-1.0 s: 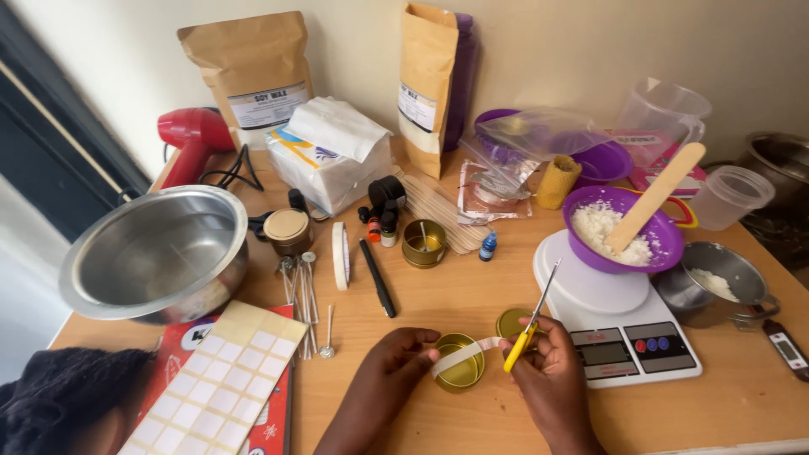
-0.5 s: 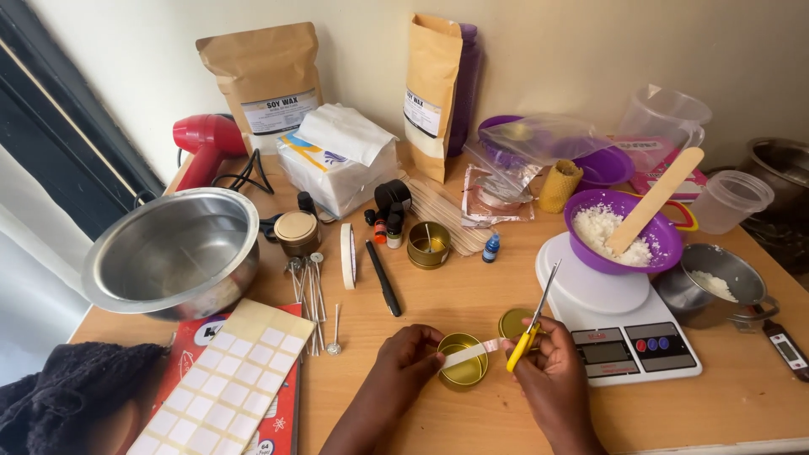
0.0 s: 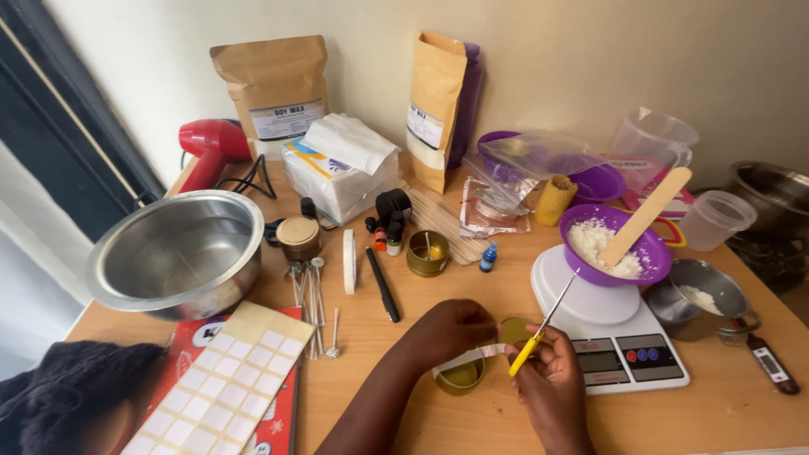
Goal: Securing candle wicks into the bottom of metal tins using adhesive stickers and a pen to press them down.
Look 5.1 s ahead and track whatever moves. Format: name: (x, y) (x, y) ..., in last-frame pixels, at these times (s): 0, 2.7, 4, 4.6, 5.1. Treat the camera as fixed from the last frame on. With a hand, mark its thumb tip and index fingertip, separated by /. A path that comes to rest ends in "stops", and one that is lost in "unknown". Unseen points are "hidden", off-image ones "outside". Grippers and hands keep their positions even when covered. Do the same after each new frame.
yellow-handled scissors: (538, 334) (507, 397) (496, 369) stops
gold metal tin: (459, 370) (465, 331) (459, 311) stops
strip of white tape: (469, 356) (483, 330) (477, 309) stops
left hand: (498, 330)/(493, 336) (482, 358)/(477, 323) (477, 332)/(470, 297) stops
right hand: (507, 352)/(525, 332) (498, 432)/(501, 407) (484, 406)/(490, 372) (493, 395)/(486, 373) (485, 396)/(483, 368)

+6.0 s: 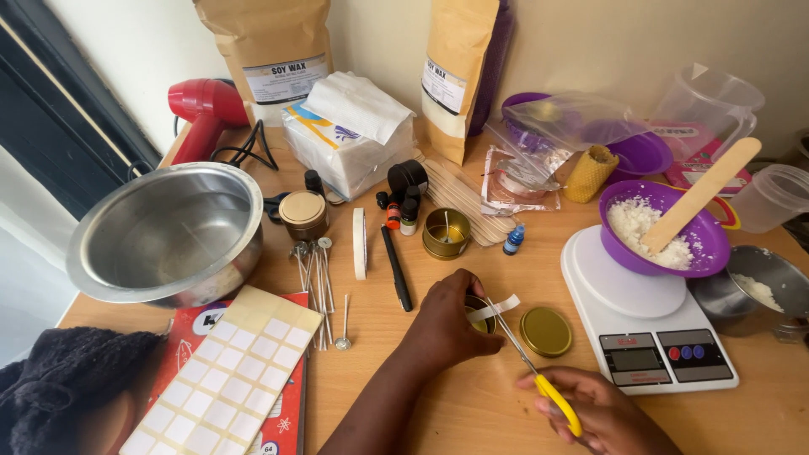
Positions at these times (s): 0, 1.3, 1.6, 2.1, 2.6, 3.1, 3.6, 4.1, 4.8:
yellow-handled scissors: (533, 370) (556, 399) (559, 400) (556, 397) (548, 394) (547, 393) (548, 393) (548, 393) (552, 388)
gold metal tin: (478, 316) (493, 360) stops
strip of white tape: (493, 310) (496, 337) (497, 346) stops
left hand: (504, 348)/(482, 302) (518, 303)/(517, 318) (519, 316)/(516, 325) (525, 328)/(520, 336) (529, 327)/(520, 337) (530, 327)/(519, 337) (529, 325)/(518, 335) (522, 318)/(516, 328) (458, 294)/(453, 310)
right hand: (542, 402)/(519, 386) (563, 454)/(551, 399) outside/(557, 395) (560, 446)/(548, 395) (547, 442)/(539, 410) (548, 442)/(543, 391) (548, 440)/(543, 395) (550, 440)/(545, 390) (553, 433)/(548, 387)

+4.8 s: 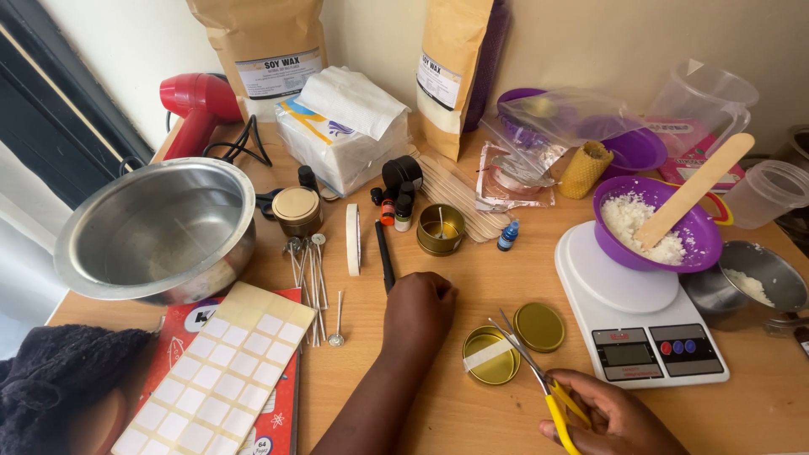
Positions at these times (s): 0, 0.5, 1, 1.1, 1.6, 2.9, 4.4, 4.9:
yellow-handled scissors: (545, 384) (543, 377) (546, 377) (548, 374) (553, 365) (553, 366) (586, 331) (570, 333)
left hand: (451, 292)/(446, 308) (449, 276)/(441, 303) (436, 282)/(431, 299) (432, 280)/(432, 291) (417, 279)/(436, 261) (425, 273)/(424, 274) (428, 263)/(444, 261) (430, 258)/(441, 254)
right hand: (545, 430)/(541, 383) (545, 435)/(549, 346) (543, 435)/(546, 347) (545, 432)/(548, 348) (543, 423)/(546, 345) (541, 420)/(543, 352) (560, 363)/(563, 321) (543, 363)/(551, 323)

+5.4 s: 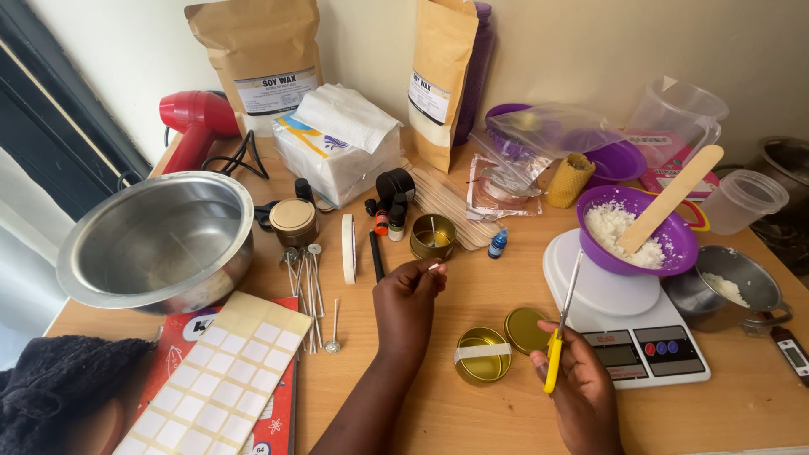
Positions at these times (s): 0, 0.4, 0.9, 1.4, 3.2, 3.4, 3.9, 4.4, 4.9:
yellow-handled scissors: (559, 330) (558, 330) (560, 329) (560, 330) (586, 326) (581, 317) (558, 331) (553, 329) (547, 331)
left hand: (437, 267)/(443, 264) (436, 280)/(444, 265) (427, 273)/(444, 282) (442, 271)/(445, 273) (118, 361)/(114, 340) (143, 342)/(146, 340) (254, 292)/(255, 309) (429, 264)/(425, 286) (499, 306)/(488, 286)
right hand: (536, 358)/(539, 326) (536, 357)/(537, 327) (536, 355)/(538, 325) (538, 356)/(539, 327) (562, 336)/(566, 337) (566, 334)/(561, 308) (532, 350)/(537, 326) (531, 361)/(537, 329) (523, 365)/(529, 331)

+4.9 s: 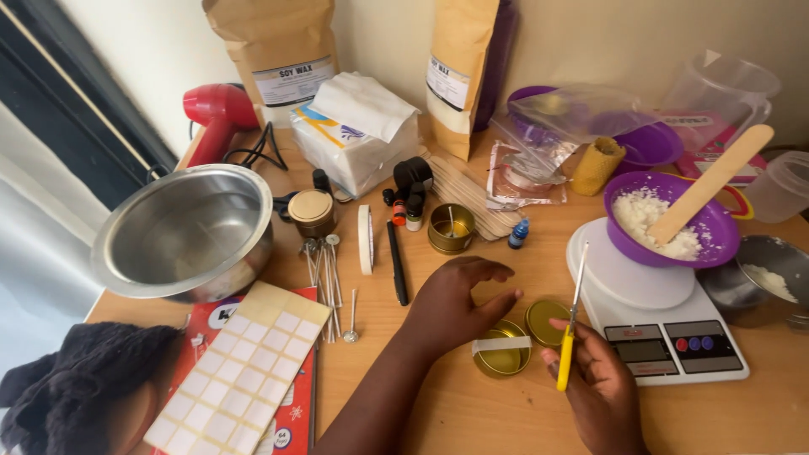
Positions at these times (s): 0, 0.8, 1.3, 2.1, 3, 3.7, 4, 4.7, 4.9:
yellow-handled scissors: (571, 324) (578, 325) (546, 310) (574, 314) (574, 322) (564, 318) stops
gold metal tin: (502, 349) (506, 327) (501, 306) (484, 303) (486, 309) (510, 344) (503, 340) (495, 351) (493, 354)
strip of white tape: (502, 343) (509, 321) (497, 302) (484, 300) (488, 306) (510, 339) (505, 336) (506, 347) (508, 346)
left hand: (520, 299)/(509, 279) (505, 331)/(517, 304) (512, 294)/(497, 277) (504, 309)/(490, 287) (499, 334)/(499, 300) (522, 375)/(531, 340) (532, 387)/(528, 340) (515, 372)/(521, 344) (522, 369)/(516, 345)
right hand: (545, 358)/(552, 324) (552, 357)/(560, 322) (506, 332)/(530, 288) (540, 330)/(539, 309) (538, 346)/(548, 318) (534, 343)/(549, 315) stops

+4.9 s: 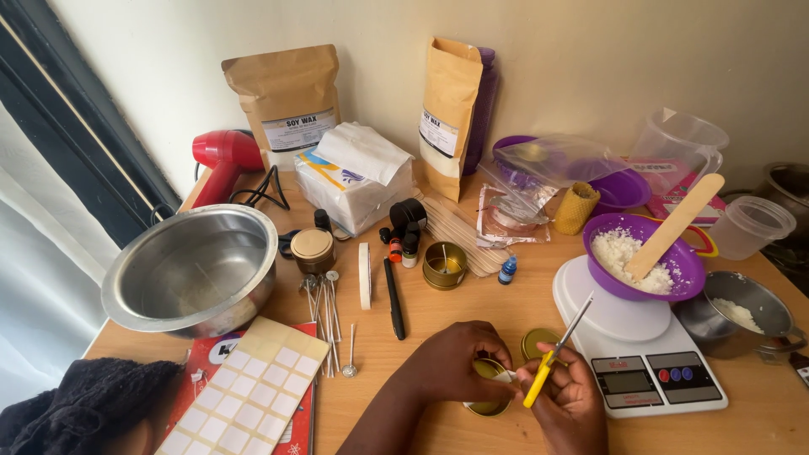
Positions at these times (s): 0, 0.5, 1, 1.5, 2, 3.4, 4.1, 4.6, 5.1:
yellow-handled scissors: (554, 354) (555, 351) (549, 353) (569, 358) (548, 395) (541, 394) (529, 374) stops
gold metal tin: (488, 385) (489, 387) (488, 373) (485, 358) (487, 348) (481, 332) stops
strip of white tape: (502, 378) (485, 388) (487, 381) (496, 345) (490, 342) (489, 331) stops
left hand: (516, 397)/(510, 375) (510, 358)/(503, 366) (515, 351)/(511, 357) (491, 366)/(503, 341) (503, 356)/(499, 329) (482, 361)/(486, 306) (483, 360)/(488, 305) (481, 361)/(492, 312) (481, 364)/(493, 311)
right hand: (521, 377)/(539, 348) (520, 373)/(539, 346) (514, 377)/(533, 352) (536, 379)/(545, 359) (542, 450)/(540, 397) (532, 446)/(540, 401) (512, 412)/(524, 379) (509, 412)/(525, 376) (506, 414)/(516, 383)

